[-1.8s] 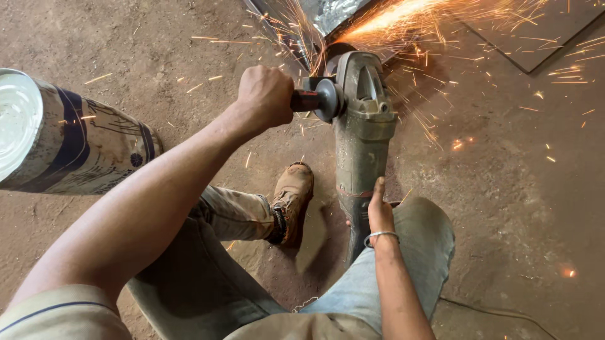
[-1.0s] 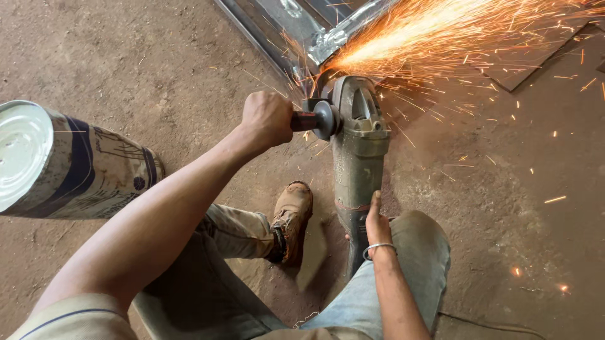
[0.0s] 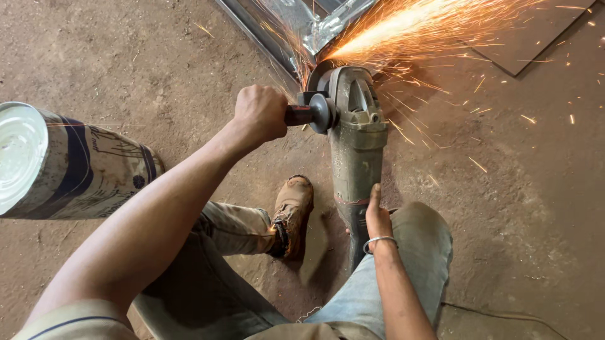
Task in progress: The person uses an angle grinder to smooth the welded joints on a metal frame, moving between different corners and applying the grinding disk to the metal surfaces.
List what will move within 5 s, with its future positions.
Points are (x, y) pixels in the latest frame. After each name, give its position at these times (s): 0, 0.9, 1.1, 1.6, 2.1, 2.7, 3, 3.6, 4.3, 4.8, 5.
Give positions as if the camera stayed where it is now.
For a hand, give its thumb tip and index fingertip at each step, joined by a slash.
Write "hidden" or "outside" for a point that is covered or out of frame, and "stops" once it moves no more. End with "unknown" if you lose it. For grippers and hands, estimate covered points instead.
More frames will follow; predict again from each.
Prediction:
large gray-green angle grinder: (357, 152) (355, 153) (354, 154) (351, 154) (353, 149) (343, 160) (344, 157) (346, 156) (347, 158) (346, 159) (343, 157)
left hand: (277, 119)/(273, 115) (298, 118)/(286, 117) (295, 122)/(289, 120) (305, 124)/(288, 119) (296, 116)/(280, 107) (290, 109)/(278, 92) (301, 119)/(282, 105) (301, 112)/(291, 103) (298, 115)/(290, 111) (292, 112)/(284, 116) (288, 116)/(286, 114)
right hand: (379, 184)/(354, 211) (380, 184)/(349, 199) (381, 184)/(347, 201) (379, 183)/(341, 204) (385, 188)/(350, 203) (366, 199)/(330, 218) (363, 195)/(331, 215) (365, 193)/(332, 211) (369, 194)/(334, 210) (364, 190)/(325, 203) (360, 192)/(320, 204)

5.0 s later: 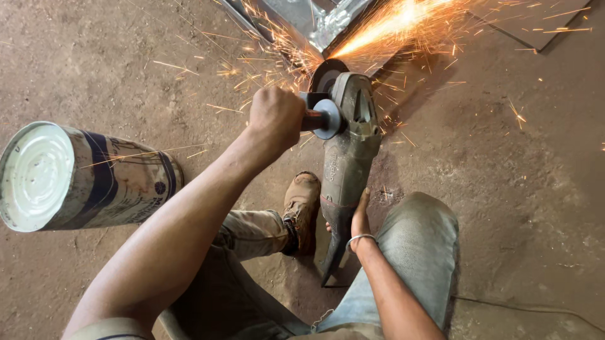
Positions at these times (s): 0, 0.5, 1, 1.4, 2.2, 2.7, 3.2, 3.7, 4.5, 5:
right hand: (371, 191)/(332, 204) (371, 190)/(331, 205) (371, 190)/(333, 206) (378, 190)/(342, 211) (382, 188)/(346, 208) (378, 187)/(344, 203) (381, 186)/(347, 203) (381, 187)/(347, 206) (382, 187)/(348, 204) (383, 184)/(349, 201)

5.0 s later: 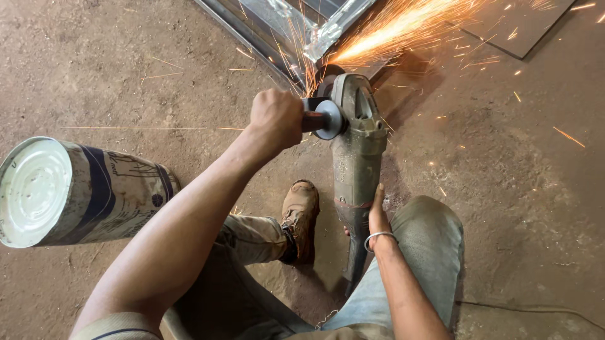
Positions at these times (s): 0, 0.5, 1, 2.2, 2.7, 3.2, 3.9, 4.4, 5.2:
large gray-green angle grinder: (357, 158) (359, 156) (362, 158) (358, 160) (355, 160) (359, 163) (357, 174) (360, 165) (363, 162)
left hand: (292, 124)/(287, 121) (302, 124)/(295, 122) (313, 123)/(293, 123) (297, 123)/(293, 123) (296, 126)/(286, 130) (311, 121)/(310, 118) (314, 127)/(303, 110) (311, 121)/(298, 108) (314, 123)/(299, 116)
right hand: (383, 185)/(349, 203) (385, 186)/(348, 205) (385, 186)/(346, 203) (381, 186)/(343, 197) (382, 182)/(348, 188) (388, 200)/(359, 204) (388, 219)/(346, 235) (386, 204)/(352, 227) (392, 199)/(353, 222)

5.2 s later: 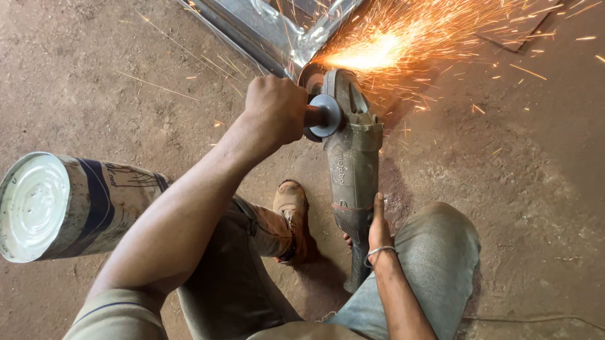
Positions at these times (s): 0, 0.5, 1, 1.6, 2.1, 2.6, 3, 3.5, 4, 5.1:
left hand: (301, 121)/(286, 115) (311, 132)/(288, 117) (314, 136)/(290, 114) (312, 129)/(288, 113) (311, 124)/(291, 108) (296, 119)/(280, 107) (309, 124)/(287, 113) (312, 124)/(291, 110) (313, 122)/(292, 106) (318, 107)/(293, 89)
right hand: (385, 195)/(348, 220) (383, 195)/(345, 219) (382, 196)/(343, 214) (379, 194)/(340, 214) (378, 193)/(340, 215) (376, 188)/(339, 205) (384, 189)/(350, 212) (383, 189)/(346, 206) (381, 188)/(345, 207) (383, 182)/(345, 198)

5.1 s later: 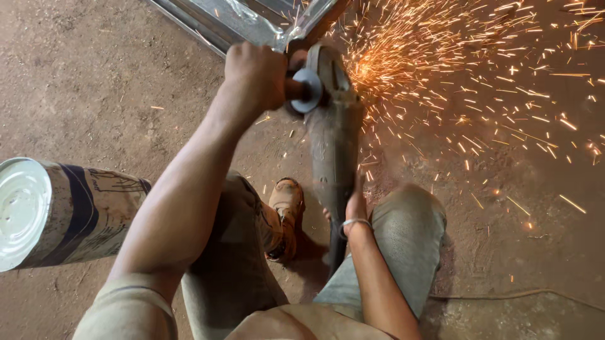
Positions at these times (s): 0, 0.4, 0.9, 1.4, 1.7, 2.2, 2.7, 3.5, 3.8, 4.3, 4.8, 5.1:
left hand: (298, 99)/(272, 83) (286, 106)/(269, 96) (288, 102)/(277, 90) (284, 95)/(264, 92) (284, 103)/(272, 99) (274, 100)/(268, 95) (289, 108)/(275, 97) (293, 109)/(276, 90) (294, 106)/(278, 87) (293, 105)/(279, 87) (293, 108)/(278, 89) (307, 99)/(281, 83)
right hand: (365, 172)/(330, 190) (363, 175)/(331, 198) (365, 172)/(335, 192) (370, 169)/(339, 193) (370, 173)/(338, 197) (371, 174)/(340, 199) (369, 174)/(333, 196) (363, 174)/(326, 196) (363, 174)/(325, 197) (361, 175)/(322, 195) (357, 173)/(317, 191) (367, 169)/(332, 189)

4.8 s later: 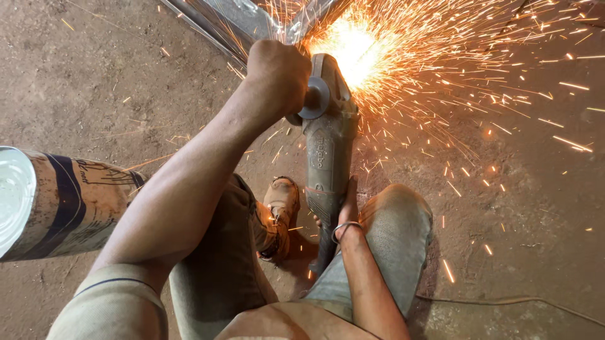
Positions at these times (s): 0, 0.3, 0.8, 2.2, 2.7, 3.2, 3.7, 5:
large gray-green angle grinder: (330, 144) (340, 142) (340, 142) (347, 141) stops
left hand: (297, 106)/(282, 85) (312, 98)/(286, 80) (280, 102)/(271, 96) (268, 113)/(268, 103) (269, 105)/(267, 101) (270, 106)/(269, 101) (271, 108)/(266, 103) (279, 103)/(274, 101)
right hand: (357, 176)/(316, 192) (367, 172)/(330, 190) (370, 173)/(335, 200) (374, 173)/(347, 193) (374, 174)/(344, 195) (372, 173)/(342, 193) (374, 170)/(349, 187) (376, 172)/(344, 191)

